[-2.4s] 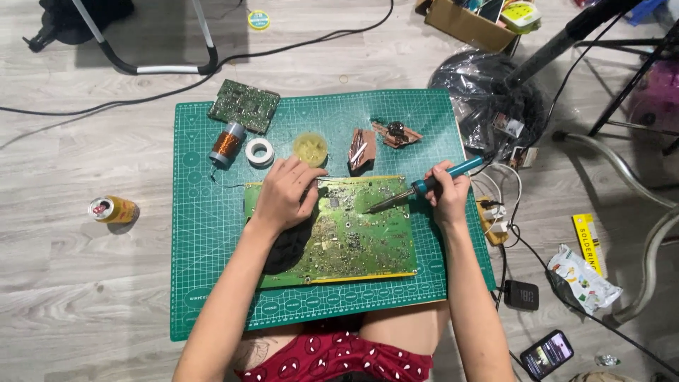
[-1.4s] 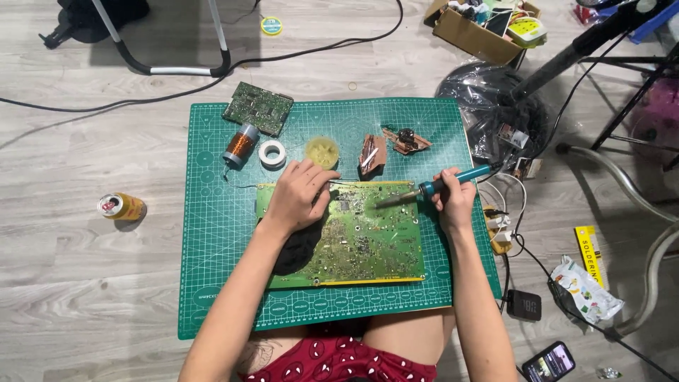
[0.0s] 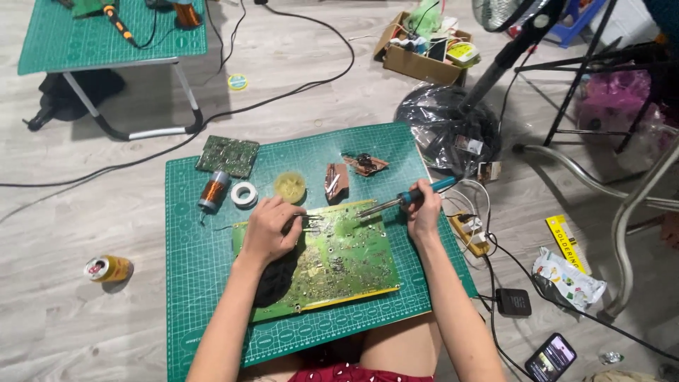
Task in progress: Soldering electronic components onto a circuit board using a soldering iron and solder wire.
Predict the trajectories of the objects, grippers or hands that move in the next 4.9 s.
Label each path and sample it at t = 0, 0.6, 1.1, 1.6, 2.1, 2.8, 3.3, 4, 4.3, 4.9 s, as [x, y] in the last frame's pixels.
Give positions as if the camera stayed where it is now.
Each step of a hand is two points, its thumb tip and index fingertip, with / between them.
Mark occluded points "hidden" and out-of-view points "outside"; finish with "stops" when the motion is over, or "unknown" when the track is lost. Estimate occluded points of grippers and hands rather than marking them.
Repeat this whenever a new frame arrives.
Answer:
teal-handled soldering iron: [408, 197] [405, 198] [408, 195] [414, 180] [408, 187] stops
metal tweezers: [306, 218] [309, 218] [306, 218] [317, 197] [327, 196] [327, 194] [325, 189] [323, 195] stops
left hand: [301, 215]/[303, 212] [301, 218]/[304, 217] [303, 222]/[302, 219] [312, 206]/[313, 201] [323, 201]/[321, 200] [327, 202]/[327, 200] [324, 199]/[324, 194] stops
right hand: [423, 179]/[413, 189] [418, 179]/[410, 190] [422, 175]/[415, 185] [428, 162]/[417, 172] [419, 166]/[411, 177] stops

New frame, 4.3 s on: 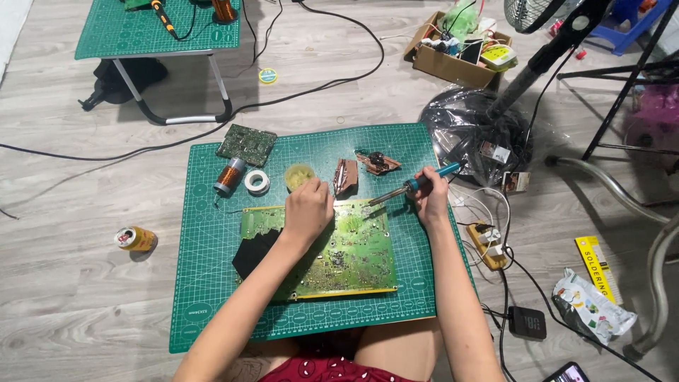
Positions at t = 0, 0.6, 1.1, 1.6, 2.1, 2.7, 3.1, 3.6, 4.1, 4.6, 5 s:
metal tweezers: [327, 186] [329, 188] [331, 186] [334, 185] [327, 184] [327, 184] [330, 184] [326, 185] [320, 191] [324, 199] [329, 196]
left hand: [324, 191]/[325, 190] [325, 191]/[325, 189] [322, 193]/[322, 194] [321, 190]/[322, 191] [315, 185]/[315, 187] [317, 188]/[318, 189] [322, 191]/[323, 189] [318, 192]/[320, 188] [317, 192]/[317, 192] [318, 207]/[319, 197] [321, 200]/[323, 195]

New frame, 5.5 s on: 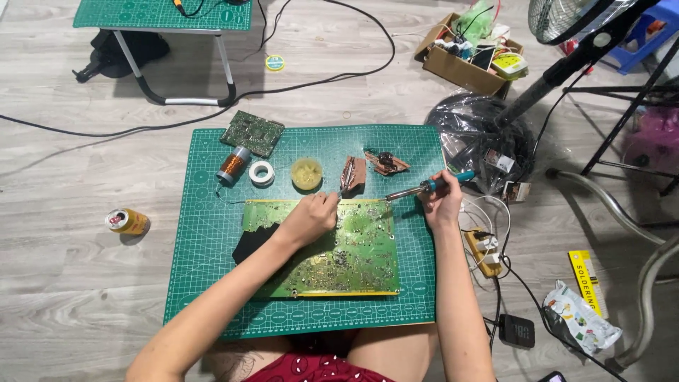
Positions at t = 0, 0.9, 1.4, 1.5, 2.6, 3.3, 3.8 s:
teal-handled soldering iron: [430, 186] [425, 180] [429, 177] [428, 177] [428, 178] [411, 182] [412, 181]
metal tweezers: [339, 195] [326, 199] [331, 181] [332, 179] [333, 189] [309, 190] [308, 191]
left hand: [328, 201]/[328, 204] [318, 198]/[322, 196] [328, 181]/[330, 181] [328, 180]/[331, 180] [330, 186]/[333, 187] [315, 190]/[318, 185] [314, 190]/[318, 185]
right hand: [448, 170]/[436, 177] [442, 169]/[431, 174] [447, 171]/[435, 173] [447, 171]/[436, 172] [448, 171]/[437, 173] [424, 172]/[416, 175] [426, 171]/[419, 174]

